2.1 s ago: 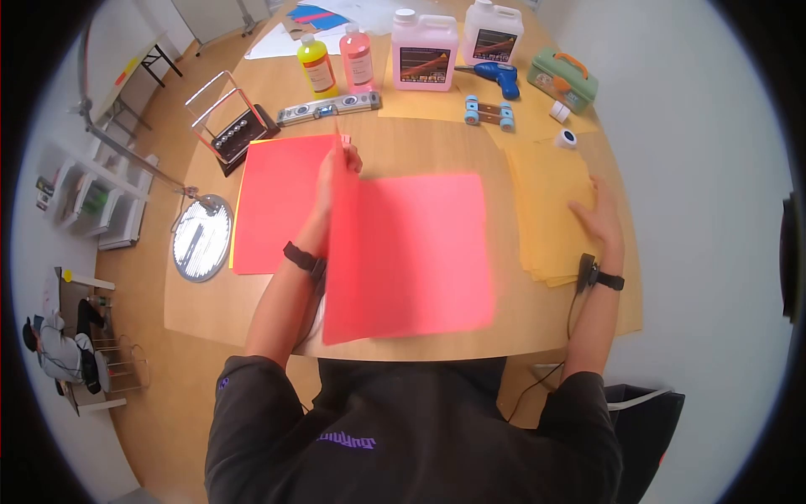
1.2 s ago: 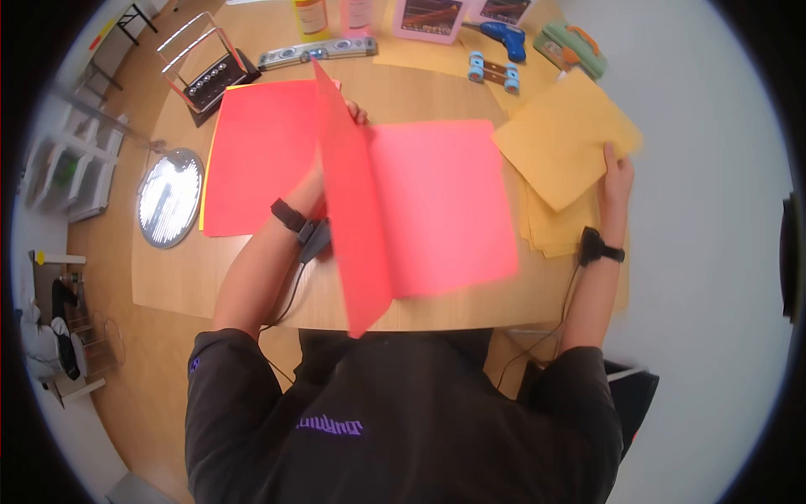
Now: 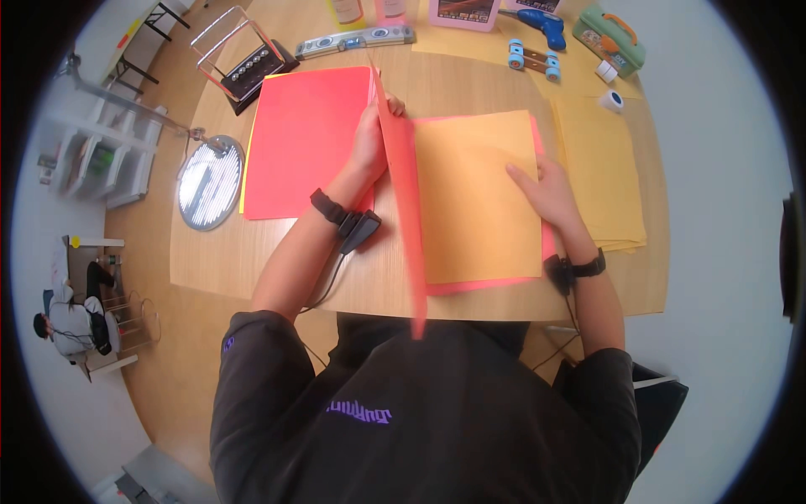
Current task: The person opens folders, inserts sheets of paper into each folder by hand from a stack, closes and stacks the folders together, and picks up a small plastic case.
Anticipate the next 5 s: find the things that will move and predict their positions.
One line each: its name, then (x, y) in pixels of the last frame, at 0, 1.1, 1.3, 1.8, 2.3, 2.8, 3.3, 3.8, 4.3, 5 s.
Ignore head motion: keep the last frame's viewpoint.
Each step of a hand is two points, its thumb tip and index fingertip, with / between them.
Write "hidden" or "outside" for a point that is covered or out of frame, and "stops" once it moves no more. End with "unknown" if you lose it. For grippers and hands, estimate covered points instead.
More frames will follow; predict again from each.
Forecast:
yellow paper sheet: (597, 170) (597, 170) (597, 170) (601, 167) (617, 145) (493, 189) (473, 190) (473, 197) stops
right hand: (510, 167)/(509, 161) (629, 163)/(655, 163) (620, 168)/(649, 162) (639, 173)/(647, 171) (654, 162)/(654, 166) (539, 171)/(555, 179) (523, 197)/(536, 193) (539, 181)/(554, 173) (620, 176)/(638, 174) (644, 168)/(648, 167)

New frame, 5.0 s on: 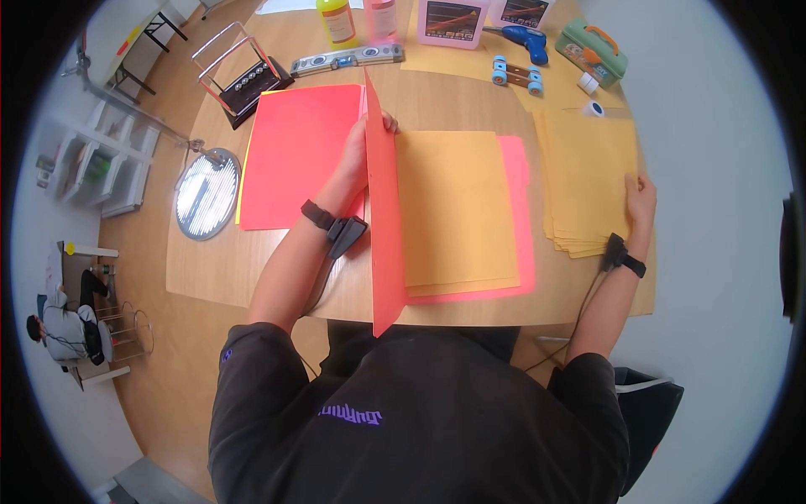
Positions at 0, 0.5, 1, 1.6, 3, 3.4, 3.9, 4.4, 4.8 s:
yellow paper sheet: (592, 178) (559, 156) (468, 199) (455, 207) (456, 210) (456, 210) (456, 210) hidden hidden
yellow paper sheet: hidden hidden (582, 175) (582, 175) (579, 171) (595, 171) (589, 136) (453, 202) (444, 211)
right hand: (627, 175)/(631, 174) (598, 157)/(593, 152) (506, 179)/(515, 175) (497, 195)/(506, 191) (614, 165)/(619, 159) (631, 170)/(634, 168) (620, 155)/(619, 153) (515, 182)/(516, 179) (534, 171)/(542, 176)

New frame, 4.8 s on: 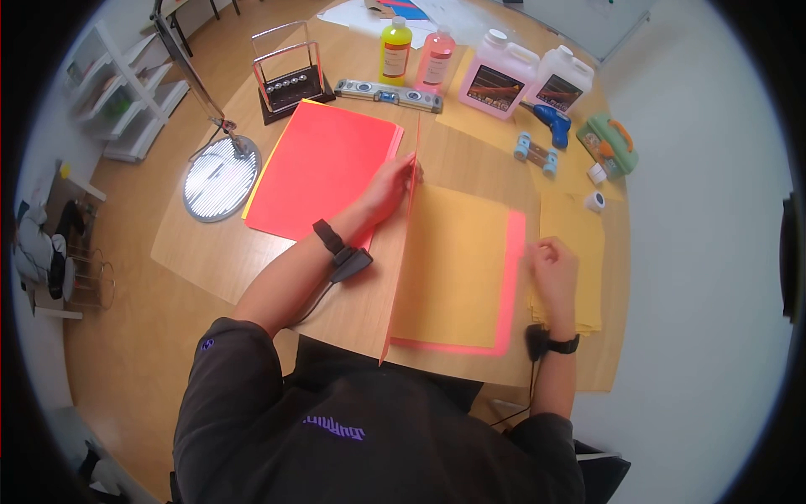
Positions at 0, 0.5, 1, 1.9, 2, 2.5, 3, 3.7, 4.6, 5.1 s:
red file folder: (405, 260) (412, 265) (421, 261) (435, 262) (426, 262) (417, 262) (428, 259) (457, 245) (551, 294) (569, 318)
yellow paper sheet: (573, 255) (573, 255) (572, 262) (579, 258) (583, 254) (600, 238) (517, 248) (467, 259) hidden hidden
left hand: (411, 154)/(417, 175) (408, 153)/(414, 173) (408, 156)/(414, 174) (408, 160)/(414, 175) (406, 159)/(412, 175) (407, 155)/(414, 173) (409, 159)/(415, 176) (412, 164)/(418, 181) (434, 260)/(452, 216) (326, 149)/(308, 109)
right hand: (531, 246)/(537, 252) (583, 254)/(606, 249) (591, 258)/(615, 247) (617, 257)/(621, 255) (622, 254)/(624, 252) (629, 253)/(627, 251) (556, 238)/(559, 236) (507, 253)/(513, 256) (580, 256)/(605, 253) (586, 259)/(613, 251)

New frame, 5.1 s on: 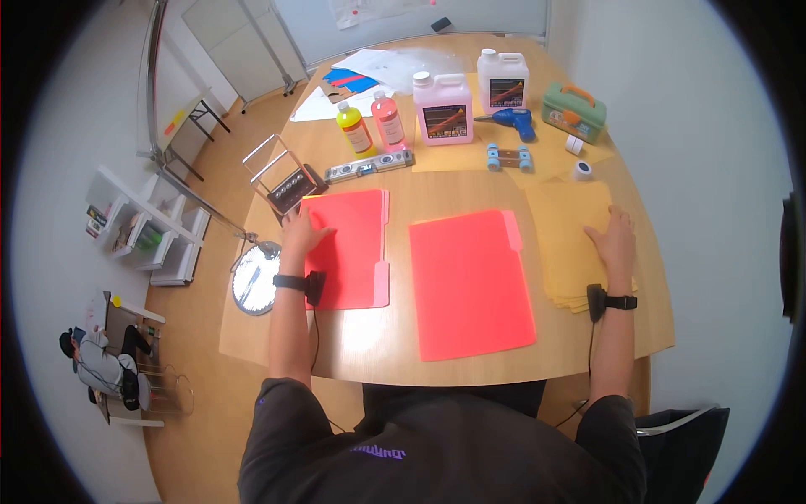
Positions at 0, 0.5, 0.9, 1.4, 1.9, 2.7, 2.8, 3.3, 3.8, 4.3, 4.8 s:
red file folder: (345, 249) (334, 250) (332, 240) (439, 280) (445, 284) (431, 289) (429, 291) (430, 291) (436, 285) (429, 286) (422, 288)
yellow paper sheet: (577, 239) (577, 239) (569, 242) (570, 220) (562, 228) (563, 223) (566, 221) (566, 221) (526, 263) (486, 276) (476, 285)
left hand: (332, 230)/(308, 204) (308, 231)/(283, 209) (282, 226)/(275, 214) (395, 256)/(373, 220) (423, 264)/(408, 216) (387, 206)/(391, 216) (387, 208)/(392, 215) (394, 208)/(394, 220) (413, 218)/(411, 217) (394, 210)/(402, 218) (390, 207)/(402, 223)
right hand: (590, 229)/(613, 208) (592, 232)/(615, 206) (603, 223)/(613, 210) (611, 208)/(618, 199) (591, 215)/(597, 205) (598, 209)/(600, 202) (600, 208)/(601, 201) (598, 206)/(596, 197) (553, 228)/(554, 228) (519, 243)/(520, 244) (525, 247)/(521, 242)

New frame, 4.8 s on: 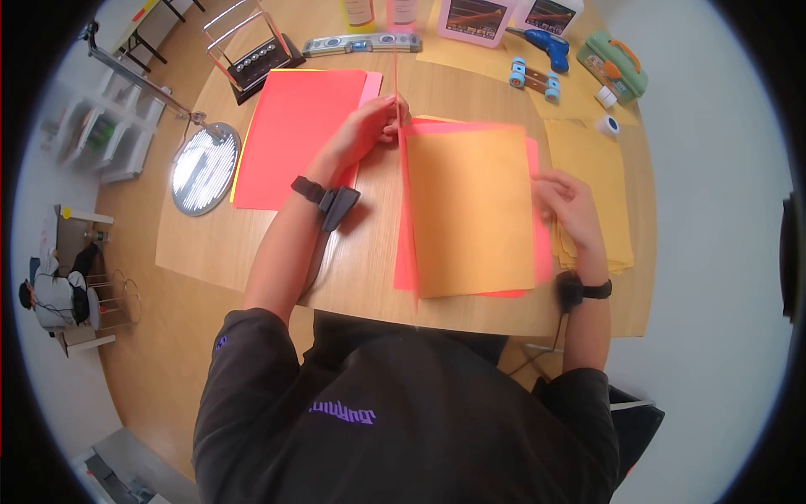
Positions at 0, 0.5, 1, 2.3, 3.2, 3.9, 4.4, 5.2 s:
red file folder: (409, 204) (405, 211) (397, 210) (396, 211) (391, 204) stops
yellow paper sheet: (592, 189) (592, 189) (592, 189) (596, 175) (462, 210) stops
yellow paper sheet: hidden hidden hidden hidden (587, 192) (587, 192) (588, 190) (631, 162)
left hand: (389, 93)/(399, 115) (388, 93)/(400, 113) (388, 96)/(394, 123) (386, 99)/(395, 113) (390, 100)/(393, 116) (391, 96)/(394, 114) (401, 105)/(400, 115) (391, 104)/(395, 115)
right hand: (542, 187)/(536, 178) (563, 177)/(562, 170) (590, 195)/(624, 181) (636, 180)/(635, 174) (515, 192)/(525, 164) (517, 204)/(523, 177) (604, 182)/(630, 177) (651, 182)/(649, 175)

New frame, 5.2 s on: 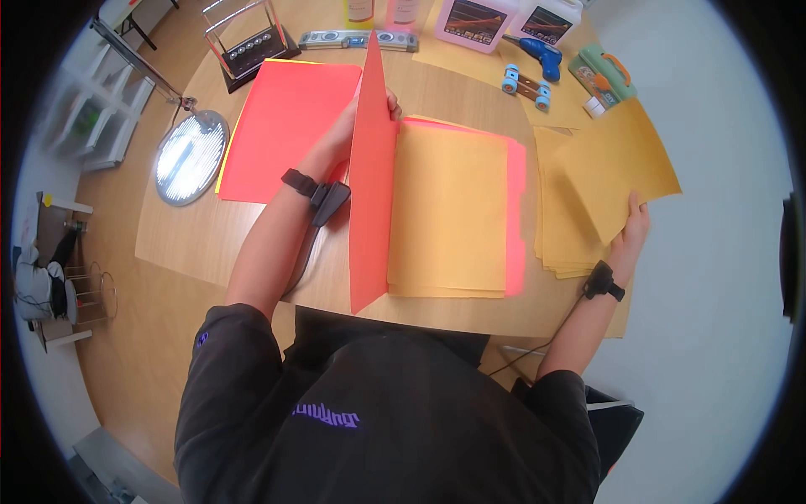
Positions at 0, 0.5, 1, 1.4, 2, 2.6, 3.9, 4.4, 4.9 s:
yellow paper sheet: (617, 170) (496, 174) (457, 197) (448, 200) (448, 200) (448, 200) (448, 200) hidden hidden
yellow paper sheet: (564, 214) (564, 214) (564, 214) (564, 214) (564, 214) (568, 204) (551, 169) (464, 192) (454, 199)
right hand: (635, 190)/(633, 183) (532, 180)/(532, 166) (518, 194)/(518, 184) (540, 183)/(543, 186) (589, 192)/(611, 197) (601, 197)/(614, 197) (581, 173)/(581, 168) (508, 190)/(510, 173) (497, 198)/(502, 187)

